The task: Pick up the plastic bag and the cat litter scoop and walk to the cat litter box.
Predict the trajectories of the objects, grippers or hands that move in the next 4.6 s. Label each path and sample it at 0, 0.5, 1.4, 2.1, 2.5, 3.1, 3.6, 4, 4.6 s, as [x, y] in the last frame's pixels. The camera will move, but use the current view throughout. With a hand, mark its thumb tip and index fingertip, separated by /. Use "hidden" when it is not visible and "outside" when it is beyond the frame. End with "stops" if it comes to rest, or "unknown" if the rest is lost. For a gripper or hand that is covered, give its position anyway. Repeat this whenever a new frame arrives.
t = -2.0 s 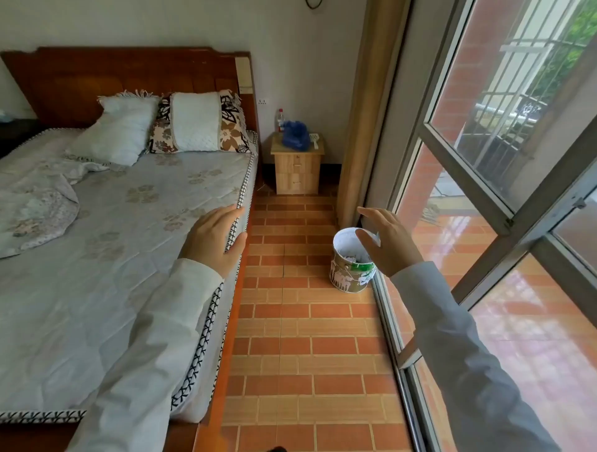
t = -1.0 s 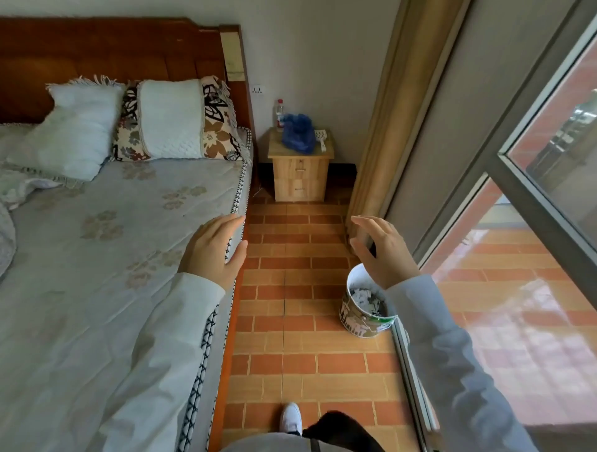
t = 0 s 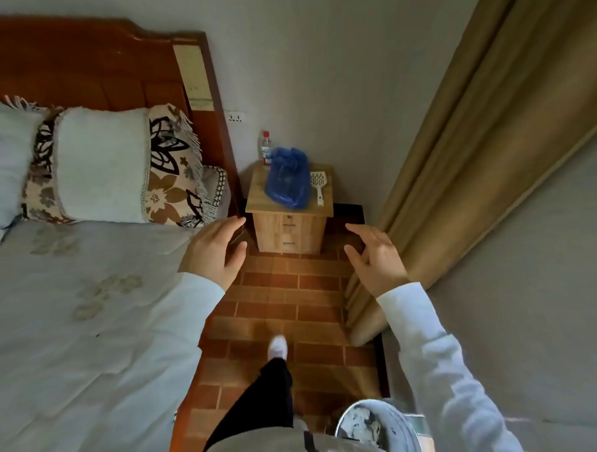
blue plastic bag: [287, 178] [287, 178] [287, 178] [288, 176] [285, 166] [279, 159] [278, 142] [263, 135] [200, 148]
white slotted litter scoop: [319, 185] [319, 185] [319, 185] [318, 183] [322, 167] [307, 131] [303, 116] [288, 115] [202, 134]
left hand: [241, 242]/[241, 221] [261, 144]/[261, 134] [281, 172]/[273, 180] [281, 198]/[279, 202] [277, 179]/[274, 179] [267, 150]/[261, 152] [257, 136]/[256, 129] [238, 126]/[234, 121] [177, 165]/[176, 145]
right hand: [346, 247]/[348, 226] [331, 143]/[332, 133] [319, 161]/[321, 164] [316, 188]/[320, 188] [321, 172]/[327, 174] [312, 133]/[312, 135] [309, 119]/[309, 120] [296, 118]/[296, 119] [220, 135]/[218, 136]

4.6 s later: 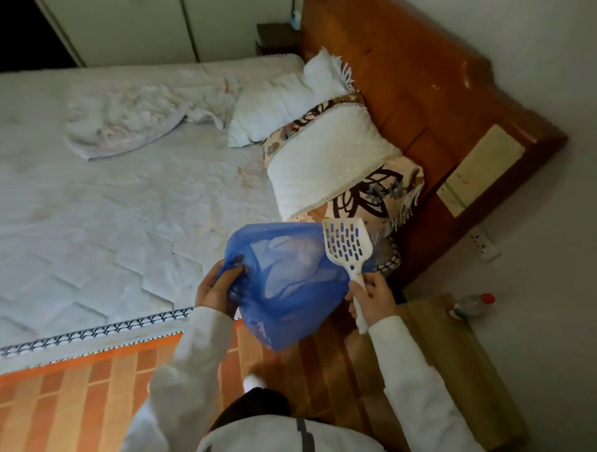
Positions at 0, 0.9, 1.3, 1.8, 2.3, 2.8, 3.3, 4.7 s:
blue plastic bag: [286, 280] [47, 282] [41, 342] [8, 401] outside outside outside outside
white slotted litter scoop: [350, 253] [112, 228] [67, 271] [19, 315] outside outside outside outside
left hand: [241, 268]/[247, 259] [4, 341]/outside outside outside outside outside outside outside
right hand: [352, 281]/[354, 278] [141, 242]/[142, 239] [105, 275]/[107, 270] [68, 308]/[69, 304] outside outside outside outside

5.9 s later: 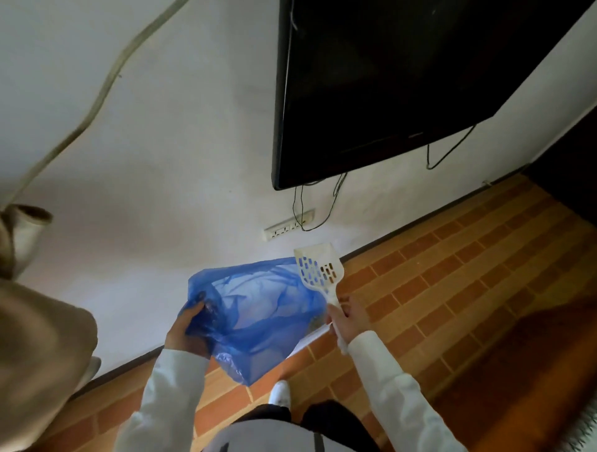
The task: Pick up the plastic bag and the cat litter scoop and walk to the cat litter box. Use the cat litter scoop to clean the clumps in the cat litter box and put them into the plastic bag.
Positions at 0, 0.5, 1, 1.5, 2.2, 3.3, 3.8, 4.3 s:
blue plastic bag: [257, 312] [274, 290] [280, 302] [247, 325] [234, 359] [243, 360] stops
white slotted litter scoop: [321, 274] [298, 240] [289, 266] [251, 306] [235, 344] [278, 315] [296, 310] [322, 309]
left hand: [207, 300]/[214, 300] [229, 303]/[239, 292] [250, 337]/[254, 325] [229, 375]/[228, 366] [233, 391]/[228, 389] [264, 360]/[251, 354] [273, 347]/[264, 343] [287, 332]/[283, 329]
right hand: [328, 306]/[332, 304] [319, 262]/[321, 258] [311, 271]/[315, 269] [271, 309]/[272, 305] [249, 342]/[248, 341] [289, 316]/[288, 314] [306, 309]/[306, 308] [327, 303]/[327, 302]

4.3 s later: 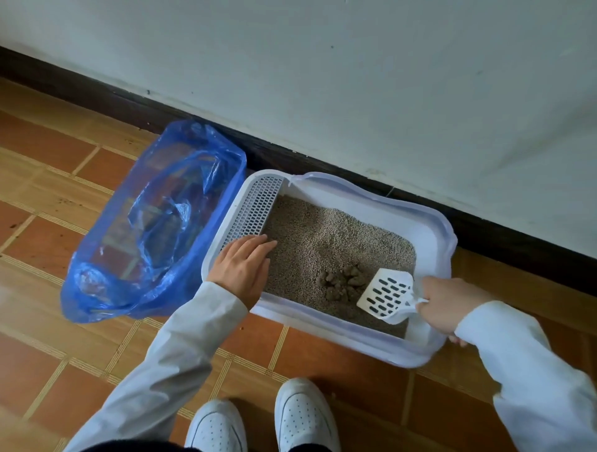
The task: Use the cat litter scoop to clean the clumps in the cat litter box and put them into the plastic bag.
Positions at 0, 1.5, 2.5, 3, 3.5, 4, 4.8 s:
white slotted litter scoop: [392, 298] [357, 264] [359, 233] [324, 218] [201, 196] [181, 202] [311, 213]
gray litter clumps: [343, 283] [341, 246] [351, 223] [321, 208] [211, 192] [196, 213] [166, 241]
left hand: [265, 257]/[270, 247] [249, 266]/[257, 258] [246, 270]/[255, 265] [226, 260]/[236, 251] [175, 262]/[182, 256] [181, 270]/[191, 254] [224, 252]/[234, 245]
right hand: [423, 298]/[424, 298] [382, 288]/[386, 294] [377, 267]/[379, 271] [344, 249]/[348, 255] [227, 219]/[232, 216] [219, 217]/[211, 205] [337, 238]/[338, 236]

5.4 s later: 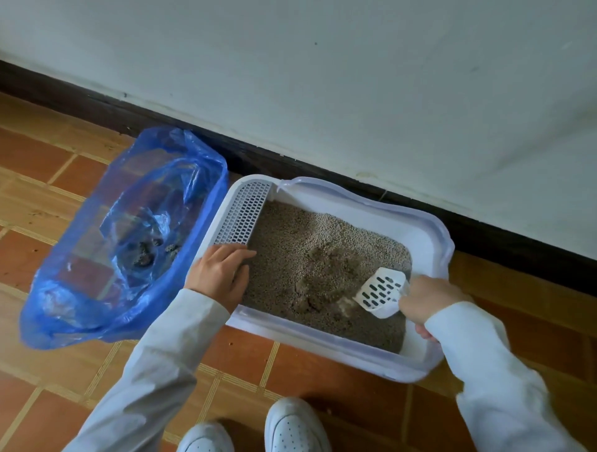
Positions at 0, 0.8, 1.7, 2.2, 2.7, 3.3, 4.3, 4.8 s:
white slotted litter scoop: [384, 294] [339, 270] [337, 243] [333, 238] [329, 235] [235, 202] [174, 199] [346, 263]
gray litter clumps: hidden [327, 251] [329, 231] [329, 233] [327, 229] [241, 198] [176, 246] [176, 246]
left hand: [244, 263]/[252, 257] [244, 270]/[252, 265] [230, 278]/[240, 258] [228, 281]/[240, 260] [232, 277]/[238, 259] [169, 270]/[179, 254] [194, 285]/[192, 259] [222, 271]/[228, 254]
right hand: [407, 298]/[408, 302] [353, 276]/[360, 287] [362, 273]/[366, 282] [359, 270]/[363, 279] [353, 267]/[356, 276] [265, 227]/[268, 232] [212, 218]/[209, 208] [373, 281]/[371, 280]

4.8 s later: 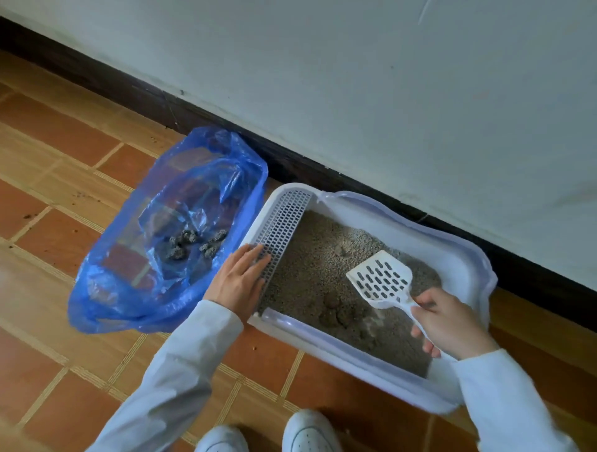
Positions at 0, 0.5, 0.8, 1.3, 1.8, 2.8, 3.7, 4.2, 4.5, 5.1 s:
white slotted litter scoop: [384, 283] [360, 273] [337, 254] [358, 245] [365, 247] [293, 220] [247, 205] [374, 275] [355, 258] [333, 255]
left hand: [260, 276]/[265, 260] [262, 275]/[266, 258] [263, 275]/[267, 257] [263, 277]/[267, 259] [263, 277]/[267, 259] [245, 271]/[246, 253] [243, 291]/[249, 264] [265, 281]/[272, 264] stops
right hand: [412, 306]/[410, 305] [384, 291]/[381, 293] [360, 276]/[355, 276] [380, 275]/[381, 279] [390, 278]/[391, 282] [321, 256]/[320, 249] [280, 235]/[276, 223] [395, 294]/[390, 284] [376, 268]/[368, 268] [346, 272]/[346, 267]

